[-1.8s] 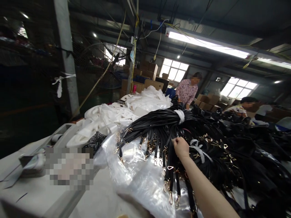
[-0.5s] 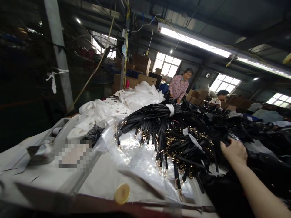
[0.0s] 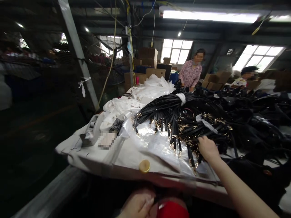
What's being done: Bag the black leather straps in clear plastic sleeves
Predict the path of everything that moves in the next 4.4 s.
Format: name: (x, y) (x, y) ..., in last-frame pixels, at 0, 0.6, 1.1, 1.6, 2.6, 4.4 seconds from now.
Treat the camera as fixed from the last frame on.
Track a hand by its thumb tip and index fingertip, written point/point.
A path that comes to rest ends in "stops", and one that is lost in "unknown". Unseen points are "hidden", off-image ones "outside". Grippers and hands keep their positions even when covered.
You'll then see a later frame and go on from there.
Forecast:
short black strap with gold buckle: (200, 151) (211, 170) (185, 216) outside outside outside
long black leather strap: hidden (167, 190) hidden hidden outside outside
small clear plastic sleeve: hidden (154, 196) outside (152, 216) outside outside
left hand: (155, 194)/(154, 207) (163, 193)/(165, 202) outside outside outside outside
right hand: (199, 142)/(197, 143) (207, 162)/(203, 163) (182, 214)/(175, 213) (206, 213)/(197, 206) outside/(224, 209) outside

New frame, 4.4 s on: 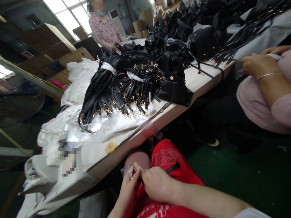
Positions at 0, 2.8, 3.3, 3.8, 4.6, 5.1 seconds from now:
short black strap with gold buckle: (169, 170) hidden hidden hidden (110, 181) (119, 178)
long black leather strap: (139, 178) hidden hidden (111, 173) (107, 184) (114, 175)
small clear plastic sleeve: (128, 173) hidden hidden (107, 176) (103, 184) (102, 181)
short black strap with gold clasp: hidden hidden hidden (160, 110) (113, 118) (113, 118)

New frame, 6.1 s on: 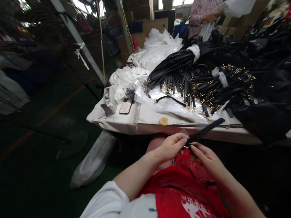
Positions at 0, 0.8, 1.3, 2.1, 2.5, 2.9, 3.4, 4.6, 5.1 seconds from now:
short black strap with gold buckle: (196, 154) (185, 144) (184, 147) (178, 146) (180, 147) (182, 147) (180, 151) (169, 156) (157, 156)
long black leather strap: (206, 130) (168, 132) (164, 135) (155, 143) (156, 143) (159, 152) (161, 143) (160, 158) (149, 158)
small clear plastic sleeve: (184, 137) (160, 134) (160, 130) (149, 142) (151, 139) (157, 148) (158, 136) (158, 146) (145, 152)
left hand: (190, 140)/(189, 143) (165, 136)/(168, 143) (167, 132)/(170, 138) (151, 137)/(159, 141) (156, 139)/(164, 143) (165, 148)/(168, 146) (171, 147)/(173, 143) (160, 152)/(160, 158) (147, 152)/(150, 158)
right hand: (192, 145)/(186, 145) (178, 142)/(176, 139) (176, 145)/(174, 140) (170, 145)/(169, 143) (172, 144)/(172, 143) (174, 142)/(174, 142) (173, 151)/(173, 147) (162, 159)/(162, 156) (150, 159)/(150, 155)

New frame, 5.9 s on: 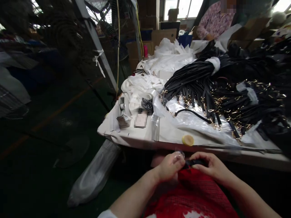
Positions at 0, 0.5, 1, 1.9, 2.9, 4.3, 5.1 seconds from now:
short black strap with gold buckle: (196, 163) (191, 167) (189, 170) (192, 170) hidden (219, 168) (225, 168)
long black leather strap: (186, 164) (182, 166) (181, 171) (182, 171) (185, 184) (226, 165) (220, 180)
small clear plastic sleeve: (179, 156) (171, 156) (173, 159) (174, 162) (181, 182) (182, 160) (199, 162)
left hand: (185, 159)/(182, 167) (184, 166)/(175, 168) (184, 168)/(176, 172) (185, 173)/(178, 171) (183, 190)/(183, 191) (184, 160)/(179, 162) (197, 165)/(195, 171)
right hand: (191, 167)/(189, 165) (183, 169)/(181, 167) (185, 173)/(181, 170) (182, 141)/(179, 142) unknown

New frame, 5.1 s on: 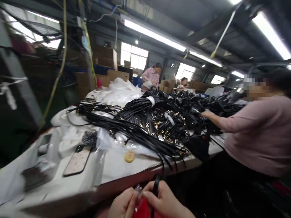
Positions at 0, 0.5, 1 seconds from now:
short black strap with gold buckle: (156, 187) (176, 174) (168, 183)
long black leather strap: (154, 203) (195, 166) (188, 171)
left hand: (135, 198)/(136, 208) (141, 190)/(147, 192) (139, 195)/(148, 192)
right hand: (142, 192)/(141, 199) (204, 156)/(189, 165) (196, 162)/(185, 169)

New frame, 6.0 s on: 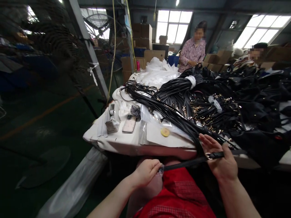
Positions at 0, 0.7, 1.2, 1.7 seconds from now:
short black strap with gold buckle: (193, 162) (187, 162) (185, 153) (183, 141)
long black leather strap: (230, 153) (212, 150) (211, 141) (193, 129)
small clear plastic sleeve: (161, 170) (174, 169) (178, 158) hidden
left hand: (162, 164)/(156, 175) (176, 161)/(176, 175) (183, 148)/(186, 160) (187, 130)/(186, 143)
right hand: (224, 143)/(202, 138) (205, 144)/(181, 145) (199, 136)/(178, 137) (198, 111)/(176, 117)

